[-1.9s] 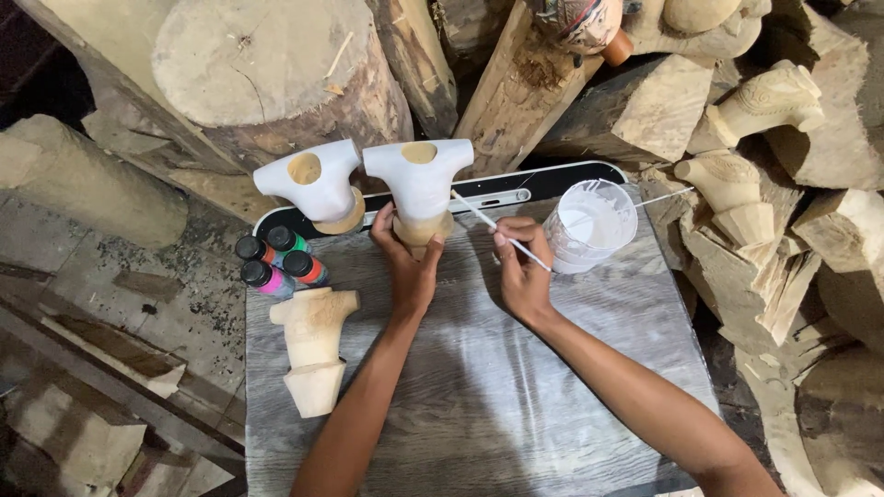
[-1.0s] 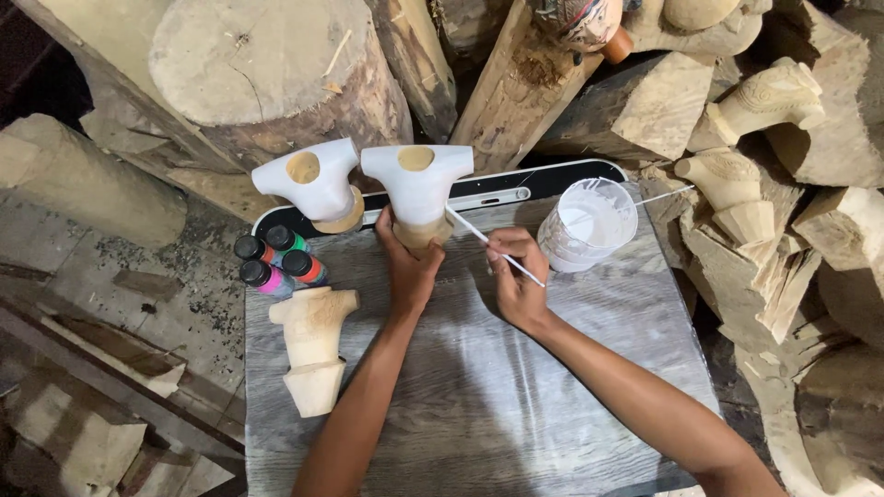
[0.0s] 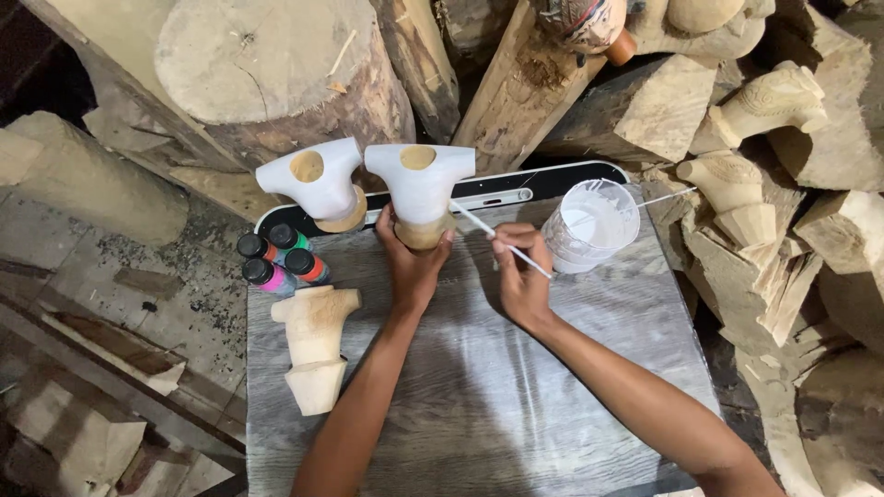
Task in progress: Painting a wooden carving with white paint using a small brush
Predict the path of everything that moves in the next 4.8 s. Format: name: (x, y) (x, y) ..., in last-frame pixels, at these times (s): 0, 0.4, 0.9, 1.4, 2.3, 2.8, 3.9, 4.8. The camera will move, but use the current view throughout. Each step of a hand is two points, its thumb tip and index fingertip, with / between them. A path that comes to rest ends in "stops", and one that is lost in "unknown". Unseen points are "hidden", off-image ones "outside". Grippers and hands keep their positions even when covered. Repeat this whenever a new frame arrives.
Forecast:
small white paintbrush: (500, 237) (505, 230) (503, 235) (504, 236) (500, 235) (503, 234) (605, 208) (625, 180)
right hand: (496, 240)/(500, 241) (503, 232)/(505, 232) (499, 236)/(503, 236) (500, 238)/(504, 238) (498, 236)/(499, 236) (498, 235)/(500, 235) (582, 222)/(577, 219) (598, 177)/(603, 196)

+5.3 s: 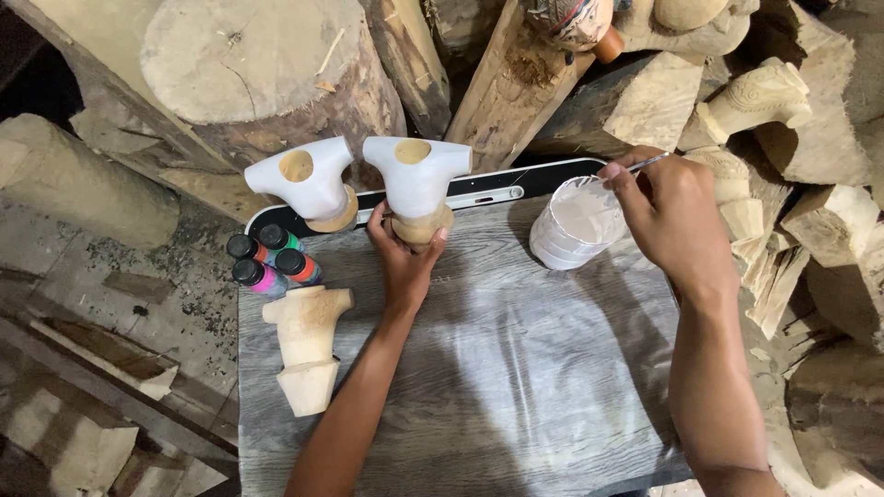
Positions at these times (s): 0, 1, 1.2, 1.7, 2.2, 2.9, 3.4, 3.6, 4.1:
small white paintbrush: (627, 170) (646, 169) (583, 203) (494, 241) (492, 230) (496, 229) (485, 242) (492, 235) (485, 244)
right hand: (604, 168)/(609, 190) (656, 151)/(628, 168) (589, 193)/(572, 197) (501, 249)/(498, 243) (501, 233)/(495, 230) (501, 233)/(496, 232) (488, 248)/(485, 245) (500, 239)/(494, 236) (489, 246)/(486, 246)

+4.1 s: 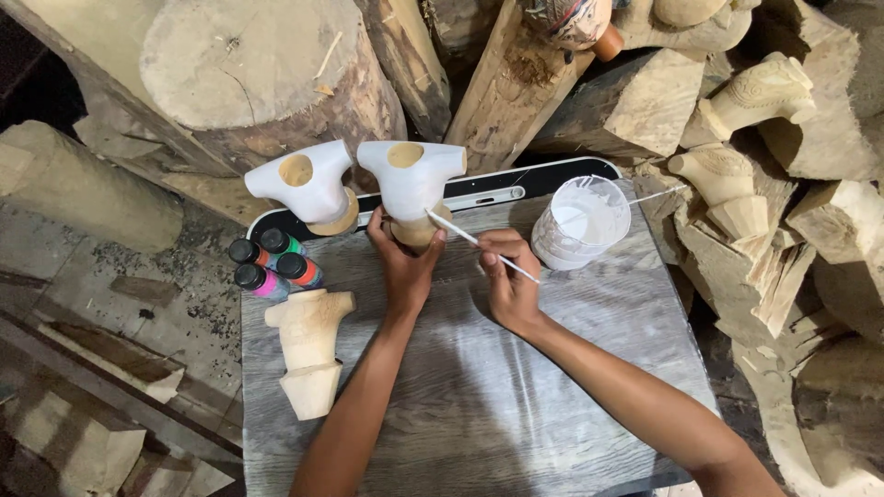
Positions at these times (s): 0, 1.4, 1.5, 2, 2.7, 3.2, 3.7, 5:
small white paintbrush: (483, 246) (495, 224) (491, 231) (496, 224) (486, 241) (498, 230) (506, 217) (495, 226)
right hand: (488, 248)/(484, 248) (503, 229)/(494, 224) (494, 233)/(489, 231) (504, 229)/(496, 225) (491, 244)/(486, 242) (503, 234)/(496, 231) (513, 224)/(507, 218) (503, 228)/(494, 224)

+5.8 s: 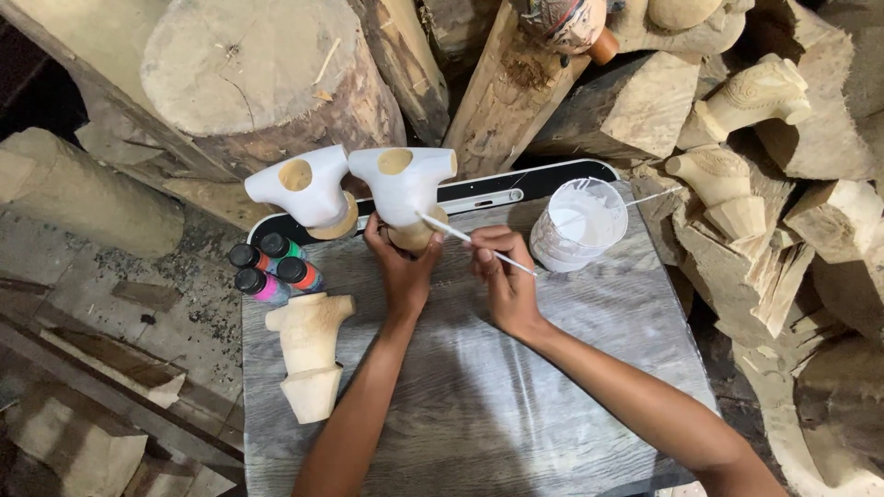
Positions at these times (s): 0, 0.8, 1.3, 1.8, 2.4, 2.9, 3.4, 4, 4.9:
small white paintbrush: (477, 243) (523, 242) (602, 198) (588, 209) (627, 177) (616, 203) (621, 200) (663, 174) (488, 243)
left hand: (445, 233)/(379, 209) (438, 240)/(377, 209) (438, 241)/(381, 210) (442, 240)/(380, 206) (435, 245)/(385, 210) (428, 242)/(379, 213) (443, 249)/(391, 213) (433, 245)/(383, 210) (442, 229)/(377, 207)
right hand: (485, 246)/(478, 243) (533, 242)/(526, 243) (578, 204)/(581, 211) (574, 226)/(580, 232) (607, 174)/(606, 194) (593, 204)/(589, 225) (600, 222)/(592, 215) (642, 173)/(640, 181) (484, 249)/(493, 249)

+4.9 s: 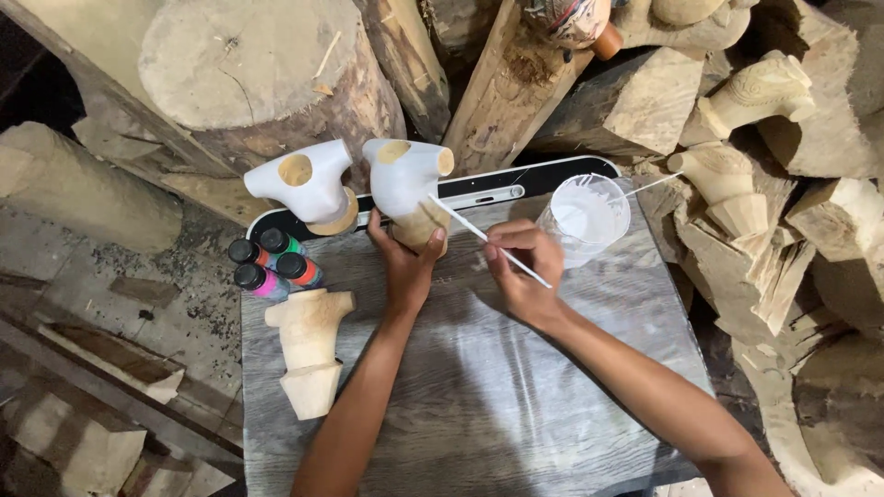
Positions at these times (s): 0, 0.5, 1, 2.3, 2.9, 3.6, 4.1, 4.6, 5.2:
right hand: (485, 246)/(494, 245) (475, 251)/(478, 250) (489, 232)/(492, 235) (488, 228)/(493, 230) (491, 228)/(494, 230) (481, 238)/(486, 241) (492, 226)/(497, 226) (487, 231)/(491, 231) (476, 245)/(480, 247)

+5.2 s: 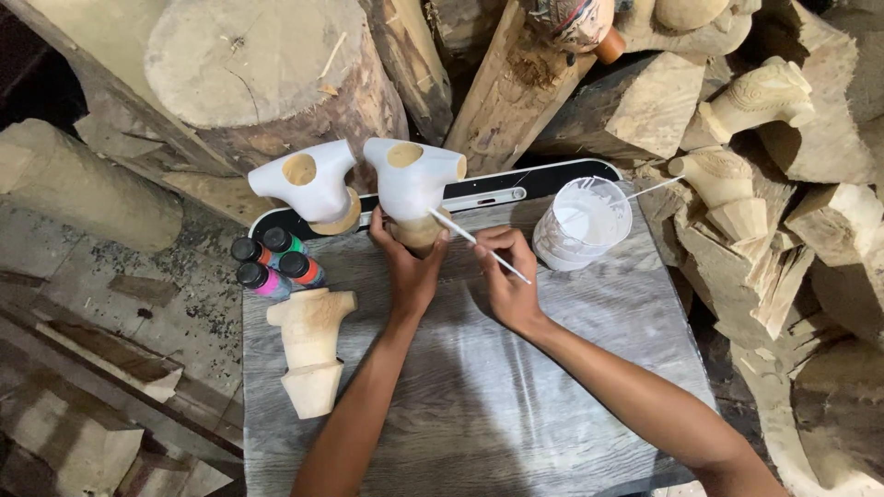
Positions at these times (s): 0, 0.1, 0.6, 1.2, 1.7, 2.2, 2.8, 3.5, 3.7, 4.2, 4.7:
small white paintbrush: (479, 246) (485, 240) (468, 257) (468, 255) (480, 247) (487, 239) (489, 243) (474, 256) (475, 255) (478, 250) (494, 236)
left hand: (447, 229)/(377, 200) (445, 230)/(378, 202) (445, 233)/(376, 202) (446, 230)/(375, 202) (442, 232)/(376, 203) (445, 230)/(380, 199) (442, 234)/(383, 201) (442, 242)/(382, 201) (448, 242)/(390, 203) (436, 237)/(387, 203) (421, 236)/(385, 204)
right hand: (479, 245)/(482, 247) (482, 238)/(485, 240) (463, 259)/(471, 260) (464, 257)/(471, 258) (483, 246)/(482, 253) (485, 237)/(488, 238) (484, 242)/(491, 243) (471, 258)/(478, 261) (470, 256)/(475, 258) (477, 252)/(482, 255) (495, 238)/(499, 240)

